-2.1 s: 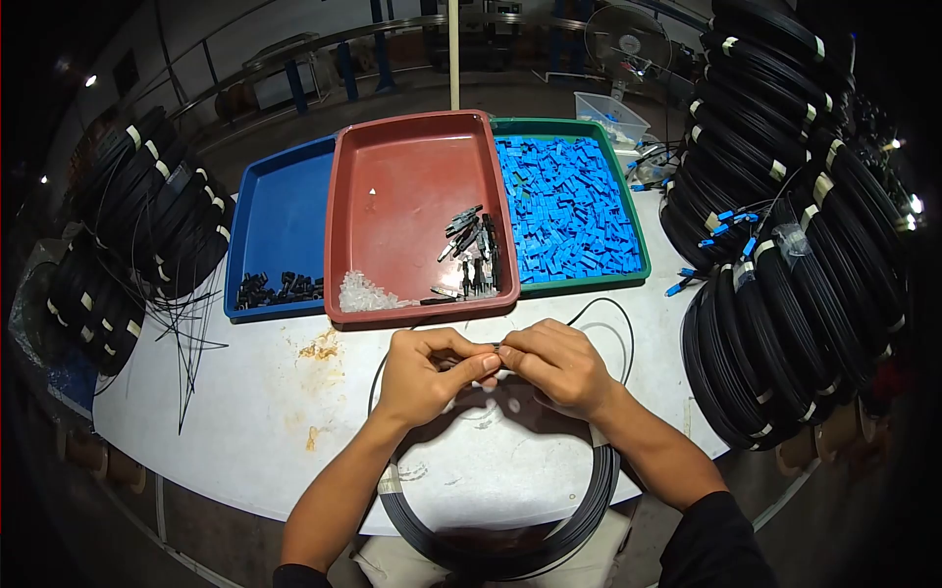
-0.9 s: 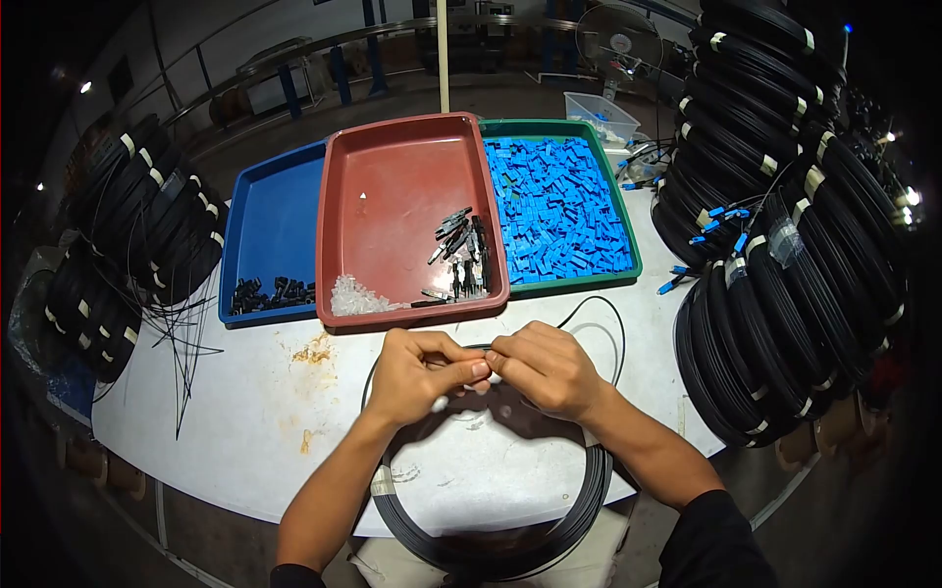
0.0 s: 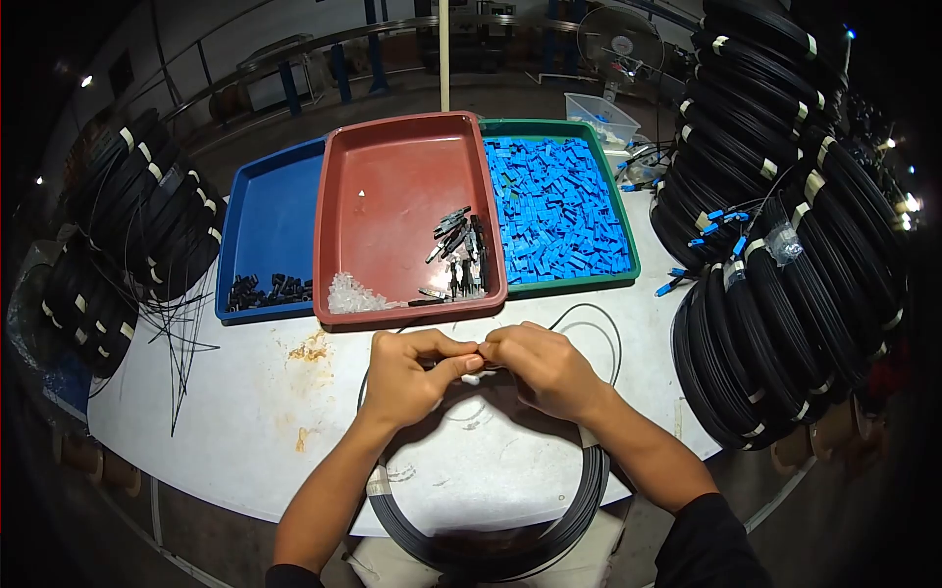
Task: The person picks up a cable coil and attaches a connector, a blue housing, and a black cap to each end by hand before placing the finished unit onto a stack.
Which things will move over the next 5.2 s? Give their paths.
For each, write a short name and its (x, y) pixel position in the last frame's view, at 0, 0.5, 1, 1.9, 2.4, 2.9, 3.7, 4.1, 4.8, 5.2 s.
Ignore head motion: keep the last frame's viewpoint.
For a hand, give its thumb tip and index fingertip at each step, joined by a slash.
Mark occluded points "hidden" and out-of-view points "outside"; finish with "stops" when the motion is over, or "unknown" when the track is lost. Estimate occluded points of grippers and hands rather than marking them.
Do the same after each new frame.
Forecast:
left hand: (474, 363)/(476, 352) (477, 362)/(478, 346) (478, 368)/(479, 352) (484, 366)/(485, 355) (479, 364)/(481, 357) (474, 365)/(477, 356) (476, 375)/(481, 372) (476, 367)/(475, 351) (467, 366)/(474, 358) (455, 362)/(471, 348)

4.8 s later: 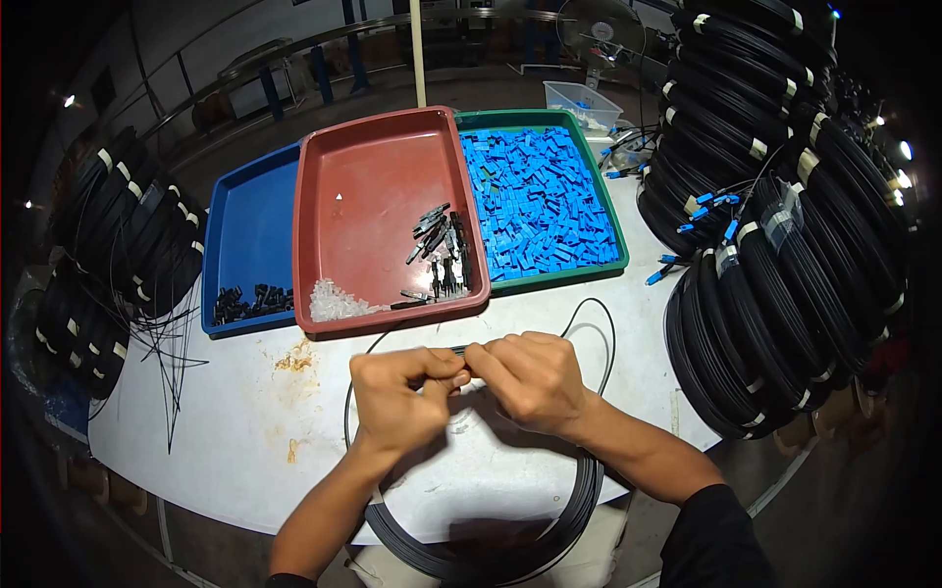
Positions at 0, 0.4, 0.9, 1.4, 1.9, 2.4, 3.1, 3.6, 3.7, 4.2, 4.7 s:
black cable coil: (483, 465) (484, 465) (485, 462) (487, 465) (481, 466) (483, 466) (479, 467) (471, 470) (472, 471) (460, 472) (456, 456)
black cable connector: (464, 359) (461, 357) (461, 361) (470, 371) (465, 356) (469, 360) (464, 347) (448, 349) (445, 351) (440, 345) (449, 357)
left hand: (449, 370)/(455, 362) (435, 367)/(450, 353) (441, 369)/(448, 361) (447, 382)/(456, 380) (454, 360)/(452, 352) (457, 371)/(462, 361) (437, 353)/(428, 314) (433, 348)/(429, 312) (433, 349)/(428, 313) (429, 347)/(424, 324) (307, 284)/(320, 269)
right hand: (485, 372)/(474, 353) (474, 367)/(472, 350) (472, 368)/(465, 353) (476, 372)/(467, 366) (495, 364)/(476, 352) (483, 360)/(475, 351) (492, 350)/(480, 333) (497, 355)/(461, 344) (499, 358)/(456, 345) (486, 355)/(451, 342) (488, 358)/(457, 350)

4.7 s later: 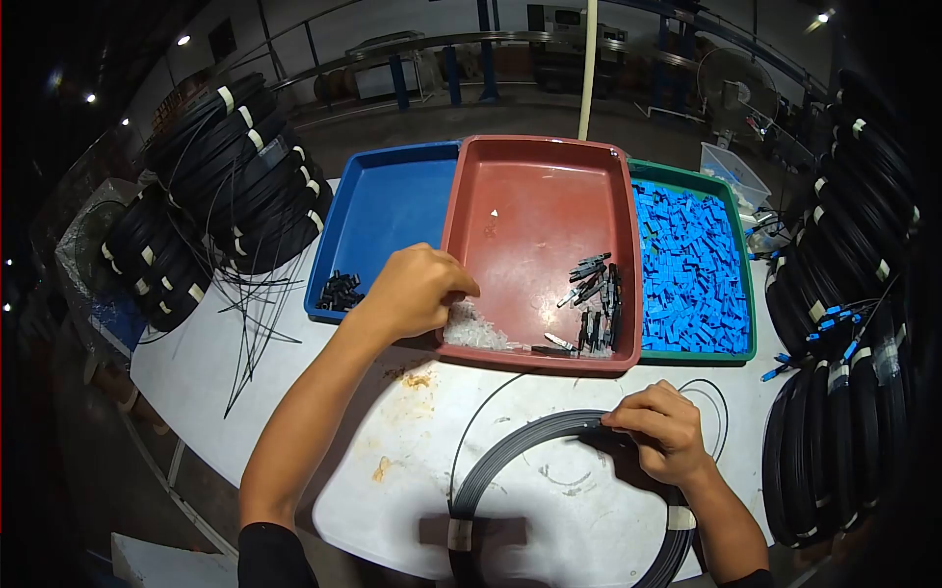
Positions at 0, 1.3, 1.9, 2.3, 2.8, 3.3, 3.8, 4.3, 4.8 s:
black cable coil: (571, 522) (572, 517) (582, 536) stops
black cable connector: (595, 423) (593, 424) (618, 408) stops
small clear cap: hidden hidden (597, 379) (597, 383) (609, 393) (611, 403) (608, 406) stops
left hand: (452, 302)/(470, 290) (471, 307)/(478, 303) (591, 379)/(598, 369) (599, 390)/(587, 377) (596, 400)/(609, 386) (601, 408)/(612, 395) (593, 408)/(607, 396) (589, 409)/(627, 376) (593, 412)/(620, 368)
right hand: (630, 432)/(608, 420) (627, 431)/(607, 421) (636, 411)/(629, 403) (639, 409)/(634, 400) (646, 409)/(639, 398) (650, 411)/(637, 401) (645, 417)/(632, 404) (642, 418)/(630, 406) (638, 416)/(637, 401)

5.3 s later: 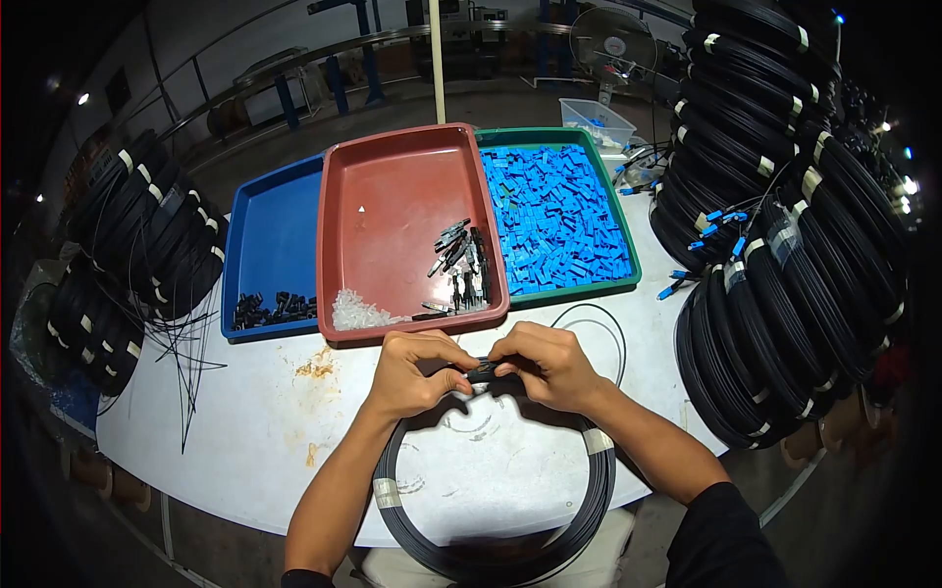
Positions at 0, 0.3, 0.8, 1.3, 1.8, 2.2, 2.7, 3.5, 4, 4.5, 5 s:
black cable coil: (495, 473) (494, 470) (497, 475) (507, 474) (504, 472) (506, 458) (506, 444) (515, 443) (517, 444) (519, 444) (501, 462)
black cable connector: (484, 367) (481, 372) (481, 370) (517, 318) (562, 272) (553, 279) (541, 293) (537, 297) (536, 297) (535, 297) (529, 304)
left hand: (460, 376)/(473, 362) (458, 379)/(470, 369) (458, 375)/(469, 367) (432, 312)/(437, 296) (493, 257)/(500, 245) (495, 251)/(523, 240) (522, 251)/(536, 248) (571, 261)/(574, 245) (571, 247)/(578, 239) (566, 256)/(573, 241) (513, 264)/(516, 246)
right hand: (497, 370)/(498, 356) (496, 372)/(495, 360) (497, 370)/(498, 358) (532, 321)/(534, 313) (573, 278)/(575, 272) (565, 284)/(567, 279) (554, 296)/(556, 292) (550, 300)/(552, 296) unknown

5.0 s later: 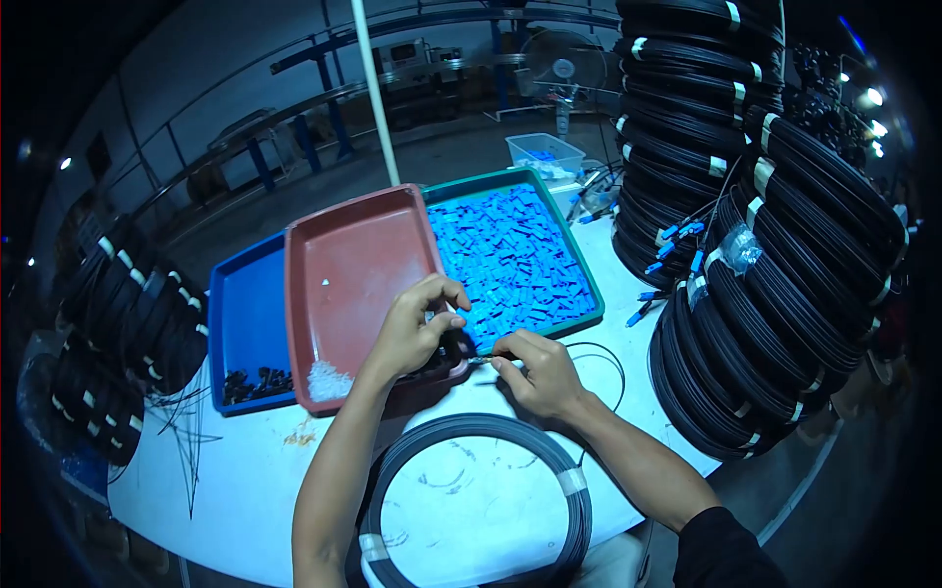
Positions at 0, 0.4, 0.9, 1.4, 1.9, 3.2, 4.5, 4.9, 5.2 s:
black cable connector: (483, 360) (453, 393) (442, 405) (444, 413) (443, 419) (466, 374) (451, 401) (452, 396) (451, 406)
blue connector housing: (458, 316) (410, 394) (409, 400) (419, 407) (423, 417) hidden (417, 411) (425, 404) (426, 414)
left hand: (462, 324)/(463, 306) (407, 398)/(398, 391) (422, 407)/(421, 393) (427, 410)/(431, 399) (429, 414)/(434, 404) (411, 400)/(402, 385) (424, 418)/(405, 370) (431, 418)/(417, 388) (429, 421)/(423, 407)
right hand: (497, 362)/(499, 356) (470, 395)/(469, 386) (472, 412)/(449, 400) (461, 421)/(445, 406) (456, 429)/(448, 415) (488, 377)/(482, 367) (473, 401)/(468, 392) (473, 400)/(468, 389) (468, 405)/(465, 396)

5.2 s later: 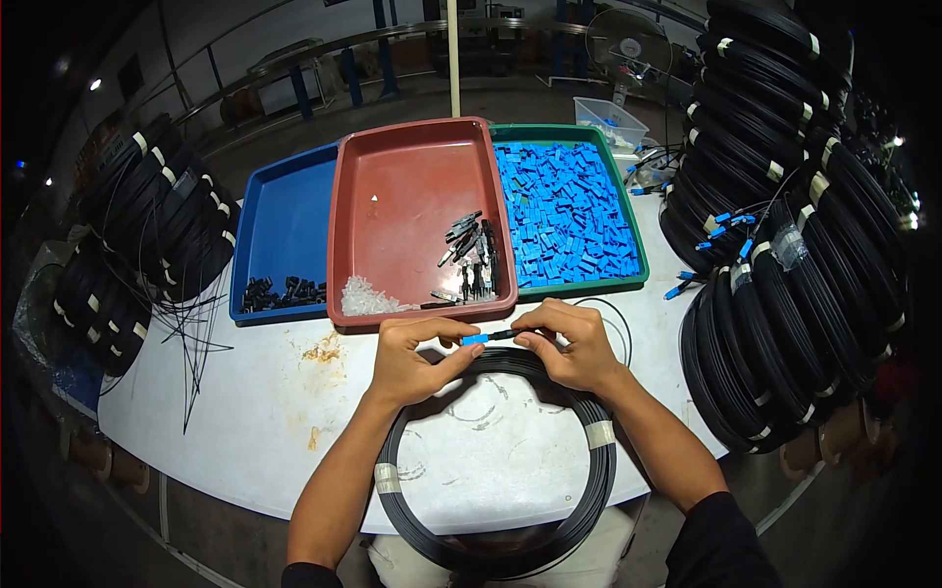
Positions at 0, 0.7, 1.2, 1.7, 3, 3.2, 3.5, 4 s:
blue connector housing: (474, 340) (477, 362) (475, 349) (476, 344) (473, 342) (421, 341) hidden hidden
left hand: (476, 348)/(472, 331) (485, 370)/(479, 359) (481, 352)/(476, 334) (480, 349)/(472, 333) (633, 453)/(619, 419) (625, 452)/(608, 423) (616, 449)/(602, 422) (648, 444)/(644, 396)
right hand: (519, 337)/(518, 327) (519, 349)/(519, 344) (518, 343)/(522, 335) (517, 342)/(520, 333) (537, 332)/(516, 312) (535, 338)/(511, 323) (576, 315)/(559, 292) (586, 348)/(578, 329)

